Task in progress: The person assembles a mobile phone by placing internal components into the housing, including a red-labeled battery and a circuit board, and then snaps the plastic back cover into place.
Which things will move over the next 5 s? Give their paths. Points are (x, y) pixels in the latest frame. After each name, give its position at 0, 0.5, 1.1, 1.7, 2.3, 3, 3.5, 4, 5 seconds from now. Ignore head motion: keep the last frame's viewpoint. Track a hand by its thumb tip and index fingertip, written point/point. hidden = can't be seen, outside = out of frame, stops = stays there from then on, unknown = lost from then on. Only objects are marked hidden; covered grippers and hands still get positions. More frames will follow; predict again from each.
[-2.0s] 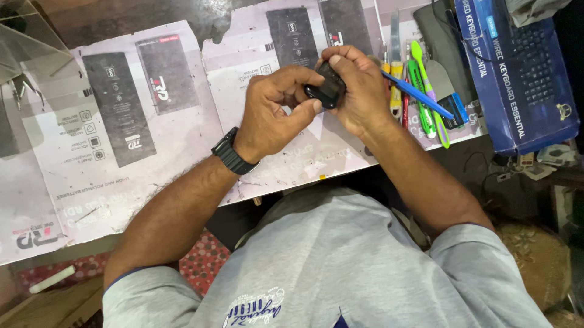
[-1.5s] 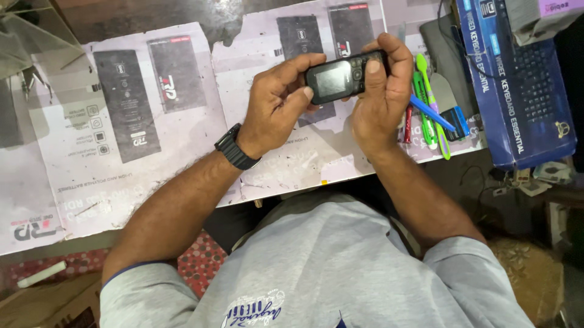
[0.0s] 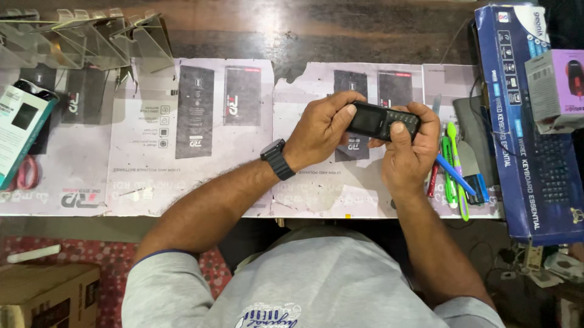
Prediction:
black keypad mobile phone: (381, 122) (378, 125) (364, 126) (363, 134) (369, 127) (363, 127) (362, 128) (359, 127) (361, 138)
left hand: (353, 107)/(364, 105) (354, 103)/(351, 111) (358, 122)/(359, 108) (366, 149)/(363, 126) (359, 142)/(365, 120) (349, 127)/(357, 116) (341, 127)/(355, 115) (341, 125)/(353, 114) (353, 132)/(366, 131)
right hand: (398, 125)/(412, 105) (396, 127)/(404, 108) (366, 145)/(390, 112) (375, 125)/(374, 126) (371, 131)/(372, 122) (375, 138)/(379, 119) (373, 143)/(376, 122) (382, 145)/(376, 124) (374, 142)/(387, 111)

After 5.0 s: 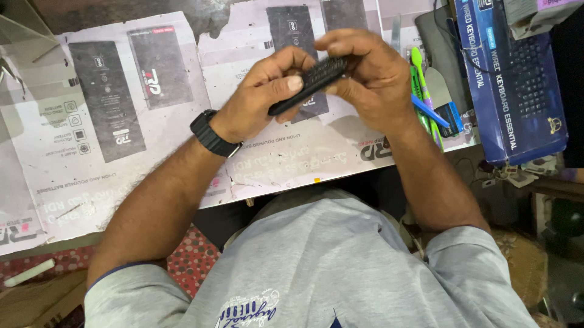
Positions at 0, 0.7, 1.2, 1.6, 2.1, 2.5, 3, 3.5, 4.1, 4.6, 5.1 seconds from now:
black keypad mobile phone: (309, 85) (324, 66) (322, 74) (324, 64) (322, 95) (318, 88) (313, 70) (310, 71) (310, 73) (306, 77) (304, 79)
left hand: (297, 81)/(314, 75) (294, 71)/(315, 58) (288, 59)/(316, 68) (301, 63)/(298, 42) (313, 109)/(326, 84) (310, 94)/(320, 72) (301, 66)/(303, 36) (293, 69)/(299, 32) (288, 71)/(297, 32) (284, 70)/(298, 41) (283, 67)/(293, 41)
right hand: (326, 87)/(333, 44) (339, 71)/(348, 46) (317, 99)/(327, 59) (313, 85)/(315, 58) (302, 107)/(321, 47) (317, 117)/(319, 44) (314, 99)/(317, 41) (304, 101)/(310, 41) (301, 103)/(308, 43) (297, 104)/(303, 48) (295, 104)/(300, 48)

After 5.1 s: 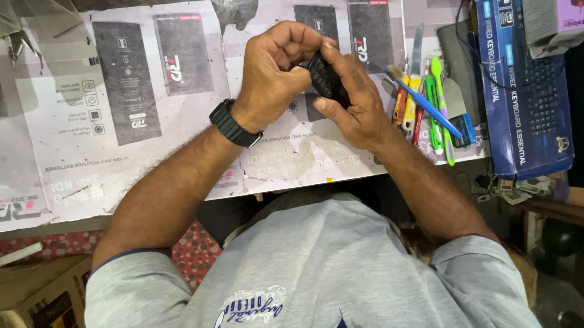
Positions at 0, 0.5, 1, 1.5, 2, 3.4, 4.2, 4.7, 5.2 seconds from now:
black keypad mobile phone: (327, 79) (336, 67) (341, 88) (337, 92) (335, 94) (329, 99) (328, 96) (329, 93) (336, 96)
left hand: (307, 65)/(321, 40) (323, 60)/(331, 34) (329, 79)/(328, 68) (327, 90)/(331, 65) (325, 89)/(323, 70) (305, 86)/(315, 73) (309, 86)/(310, 66) (313, 84)/(312, 73) (312, 84)/(319, 61)
right hand: (314, 103)/(326, 47) (330, 93)/(339, 33) (345, 92)/(327, 46) (343, 97)/(324, 56) (340, 98)/(319, 64) (333, 101)/(311, 63) (336, 88)/(312, 56) (335, 89)/(319, 45) (343, 97)/(322, 49)

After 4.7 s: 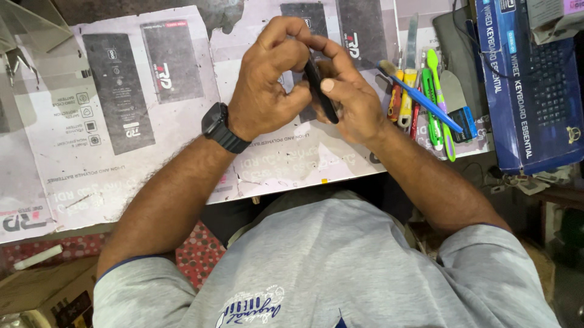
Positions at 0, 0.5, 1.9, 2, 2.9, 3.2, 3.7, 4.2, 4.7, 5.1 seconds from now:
black keypad mobile phone: (320, 89) (325, 92) (323, 99) (323, 100) (320, 95) (319, 95) (319, 91) (317, 90) (313, 87) (310, 80)
left hand: (303, 81)/(299, 70) (300, 81)/(304, 57) (305, 90)/(310, 64) (303, 92)/(310, 67) (302, 84)/(308, 64) (299, 83)/(308, 62) (298, 83)/(305, 67) (300, 83)/(305, 66) (300, 83)/(299, 52) (307, 79)/(300, 44)
right hand: (325, 85)/(309, 41) (333, 92)/(312, 44) (326, 100)/(302, 70) (326, 99)/(302, 69) (317, 100)/(305, 58) (317, 100)/(305, 57) (315, 101)/(310, 52) (315, 101)/(311, 53) (321, 86)/(310, 46) (322, 77)/(308, 40)

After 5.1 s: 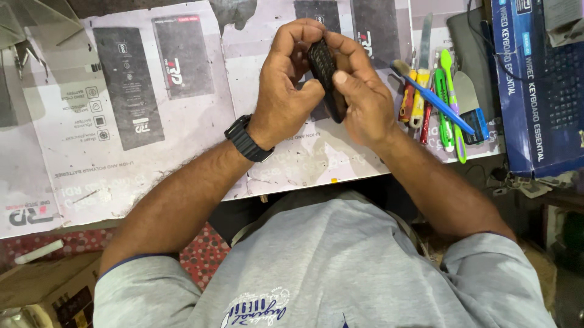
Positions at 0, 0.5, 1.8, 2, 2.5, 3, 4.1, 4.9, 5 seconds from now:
black keypad mobile phone: (327, 78) (330, 77) (330, 75) (327, 69) (341, 73) (344, 86) (346, 84) (340, 73) (339, 72)
left hand: (323, 78)/(318, 41) (326, 82)/(320, 35) (323, 97)/(322, 23) (313, 80)/(317, 32) (318, 82)/(327, 37) (318, 94)/(334, 67) (325, 77)/(330, 58) (338, 80)/(340, 18) (333, 80)/(338, 19)
right hand: (339, 76)/(326, 36) (344, 72)/(332, 33) (337, 77)/(331, 33) (330, 93)/(330, 36) (337, 107)/(338, 43) (340, 113)/(334, 62) (342, 114)/(333, 61) (341, 95)/(325, 47) (342, 95)/(324, 48)

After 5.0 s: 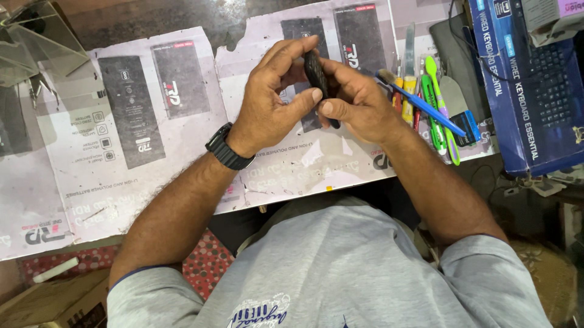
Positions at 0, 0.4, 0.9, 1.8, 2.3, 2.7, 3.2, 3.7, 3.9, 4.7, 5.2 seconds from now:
left hand: (317, 92)/(315, 37) (315, 92)/(316, 39) (309, 80)/(313, 44) (301, 77)/(311, 44) (302, 75)/(309, 45) (300, 74)/(308, 44) (294, 84)/(310, 45) (286, 84)/(304, 45) (286, 82)/(301, 45) (308, 74)/(311, 36) (308, 73)/(309, 41)
right hand: (324, 106)/(307, 63) (322, 106)/(308, 61) (319, 106)/(307, 61) (315, 104)/(304, 61) (316, 101)/(304, 61) (318, 100)/(303, 62) (313, 104)/(306, 59) (305, 107)/(307, 57) (303, 107)/(306, 57) (314, 95)/(307, 55) (318, 94)/(304, 58)

